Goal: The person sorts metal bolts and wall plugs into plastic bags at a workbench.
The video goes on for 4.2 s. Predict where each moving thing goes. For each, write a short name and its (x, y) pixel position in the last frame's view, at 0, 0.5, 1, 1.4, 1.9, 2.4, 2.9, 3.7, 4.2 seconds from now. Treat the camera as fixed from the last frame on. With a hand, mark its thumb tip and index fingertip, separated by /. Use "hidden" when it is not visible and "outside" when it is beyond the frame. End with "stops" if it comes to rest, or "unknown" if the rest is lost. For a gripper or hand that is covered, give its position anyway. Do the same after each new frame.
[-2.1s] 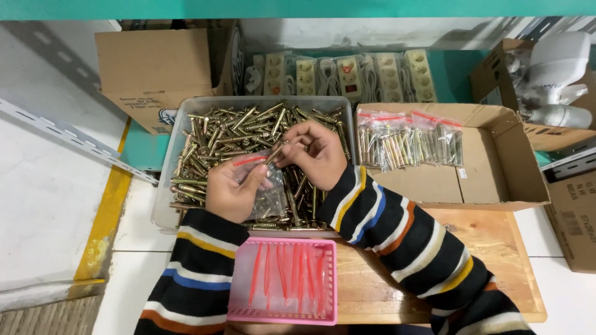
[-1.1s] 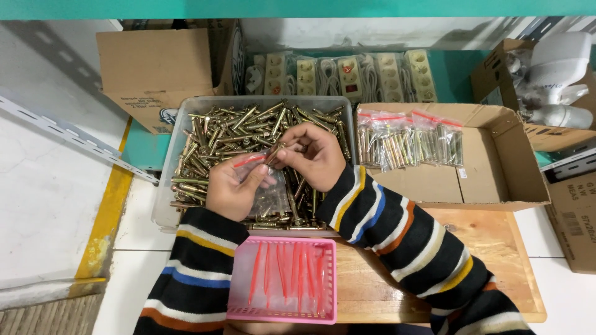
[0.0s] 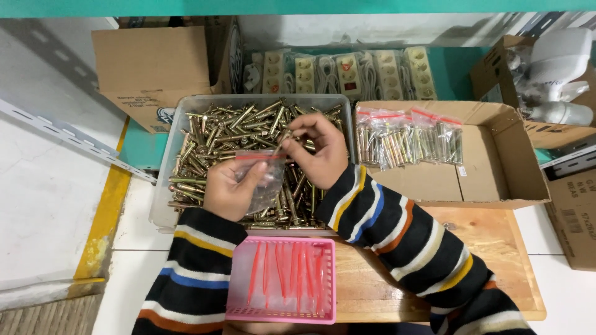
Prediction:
clear zip bag with red seal: (259, 179) (255, 176) (260, 173) (260, 172) (221, 151) stops
left hand: (271, 162)/(269, 159) (256, 152)/(265, 159) (271, 167)/(272, 159) (271, 170)/(270, 166) (231, 151)/(228, 151) (225, 149)/(230, 151) (226, 151)/(232, 152) (219, 148)/(228, 146) (223, 151)/(228, 145)
right hand: (282, 139)/(291, 123) (270, 152)/(269, 146) (276, 145)/(275, 147) (279, 145)/(275, 144) (265, 202)/(262, 188) (282, 169)/(287, 158) (267, 209)/(260, 191) (265, 188)/(259, 182) (275, 148)/(268, 137)

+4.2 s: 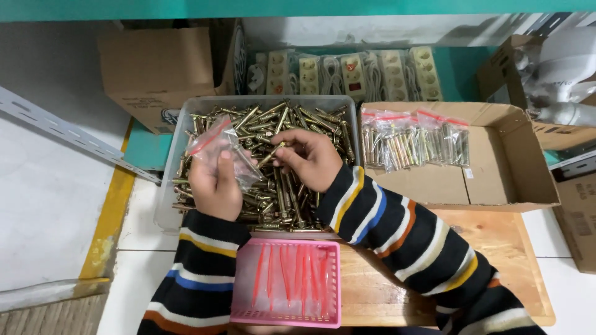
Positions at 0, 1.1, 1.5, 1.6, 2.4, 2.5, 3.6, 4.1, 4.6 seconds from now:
clear zip bag with red seal: (223, 153) (238, 157) (247, 160) (254, 164) (269, 179) (268, 179) (269, 171) (264, 168) (264, 171)
gold anchor bolt: (270, 155) (275, 155) (289, 136) (292, 131) hidden hidden hidden hidden hidden
left hand: (226, 154)/(232, 147) (258, 163)/(245, 149) (246, 155)/(264, 156) (257, 158)/(270, 161) (285, 164)/(288, 185) (285, 163)/(290, 190) (284, 185)/(281, 174) (285, 178)/(280, 166) (286, 182)/(269, 160)
right hand: (279, 149)/(271, 138) (275, 154)/(283, 135) (302, 122)/(308, 112) (308, 120)/(315, 111) (273, 151)/(280, 142) (272, 153)/(277, 144) (273, 150)/(280, 151) (279, 153)/(277, 133) (269, 170)/(267, 129)

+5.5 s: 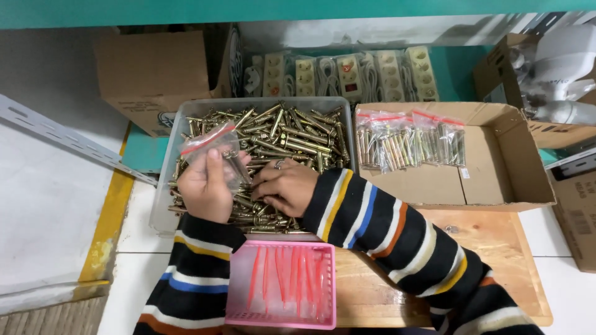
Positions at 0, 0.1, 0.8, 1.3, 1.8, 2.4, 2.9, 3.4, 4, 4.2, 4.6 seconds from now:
clear zip bag with red seal: (218, 156) (218, 157) (219, 160) (219, 161) (223, 163) (237, 162) (243, 163) (260, 175) (260, 177) (262, 177) (266, 179)
gold anchor bolt: hidden hidden hidden (259, 163) (261, 164) (269, 159) (279, 139) (282, 138) (287, 138) (281, 143) hidden
left hand: (212, 151)/(234, 146) (214, 152)/(233, 147) (214, 151)/(235, 152) (212, 154)/(236, 156) (216, 152)/(238, 158) (236, 155)/(250, 168) (241, 161)/(254, 158) (272, 168)/(273, 161) (264, 165)/(274, 162) (272, 167)/(280, 168) (271, 167)/(281, 175)
right hand: (263, 201)/(257, 199) (268, 204)/(256, 198) (252, 201)/(255, 194) (263, 163)/(256, 155) (268, 159)/(261, 160) (270, 162)/(268, 156) (278, 143)/(276, 132) (298, 126)/(306, 121) (303, 124)/(311, 120) (295, 128)/(305, 124) (275, 153)/(286, 144)

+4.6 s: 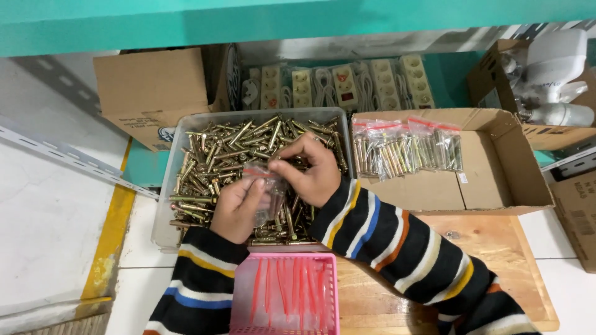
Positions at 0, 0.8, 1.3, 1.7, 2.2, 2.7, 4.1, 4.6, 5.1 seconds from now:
clear zip bag with red seal: (264, 190) (262, 188) (266, 185) (263, 186) (242, 170) (215, 164) (217, 163) (205, 164) (210, 165)
left hand: (268, 178)/(279, 186) (257, 178)/(272, 187) (275, 194)/(277, 188) (282, 194)/(284, 192) (264, 177)/(265, 173) (236, 170)/(235, 164) (238, 166)/(235, 164) (225, 166)/(228, 166) (230, 169)/(229, 166)
right hand: (272, 164)/(283, 155) (266, 166)/(269, 165) (267, 163)/(273, 161) (270, 165)/(273, 161) (275, 163)/(262, 159) (266, 223)/(263, 209) (267, 216)/(271, 207) (278, 163)/(275, 159) (275, 198)/(272, 188)

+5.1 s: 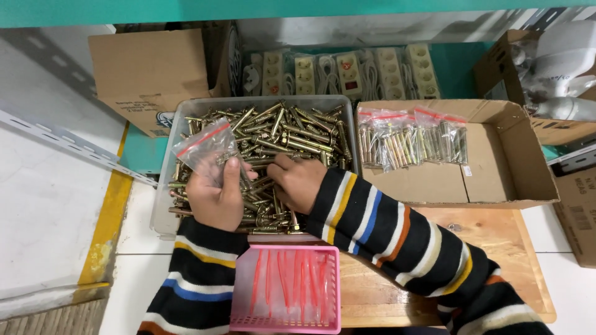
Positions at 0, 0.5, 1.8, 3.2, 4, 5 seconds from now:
clear zip bag with red seal: (212, 152) (212, 153) (188, 147) (202, 151) (203, 150) (230, 156)
gold anchor bolt: hidden hidden hidden hidden (251, 163) (264, 147)
left hand: (232, 155)/(232, 153) (233, 157)/(232, 152) (211, 153)/(208, 146) (225, 153)/(220, 148) (222, 154)/(220, 153) (235, 154)/(248, 154)
right hand: (278, 187)/(274, 176) (268, 206)/(264, 193) (251, 202)/(248, 199) (258, 186)/(258, 185) (249, 174)/(253, 167) (263, 138)/(258, 133)

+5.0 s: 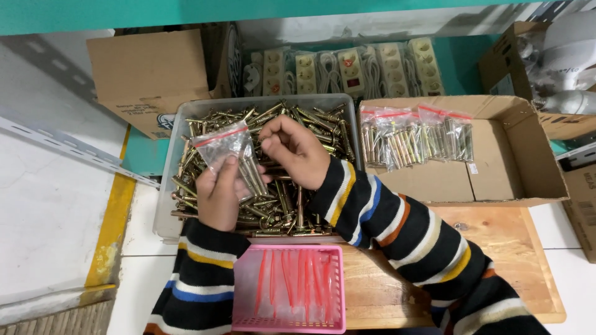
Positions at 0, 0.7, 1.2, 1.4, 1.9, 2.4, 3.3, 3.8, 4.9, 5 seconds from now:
clear zip bag with red seal: (230, 159) (250, 169) (256, 176) (257, 176) (261, 179) (255, 176) (225, 154) (206, 153) (212, 155) (212, 155)
gold anchor bolt: (264, 149) (272, 131) (271, 137) (269, 138) hidden hidden hidden hidden hidden hidden
left hand: (235, 157)/(248, 157) (241, 162)/(260, 161) (250, 169)/(267, 166) (252, 168)/(269, 166) (256, 160)/(271, 183) (240, 160)/(257, 168) (243, 166)/(245, 149) (218, 161)/(219, 147) (224, 164)/(226, 147) (225, 164)/(227, 149)
right hand: (262, 140)/(258, 134) (283, 117)/(285, 103) (278, 120)/(282, 107) (276, 121)/(279, 109) (256, 147)/(261, 143) (252, 161)/(251, 148) (269, 139)/(266, 129) (259, 218)/(256, 213) (255, 161)/(252, 160) (261, 159)/(254, 160)

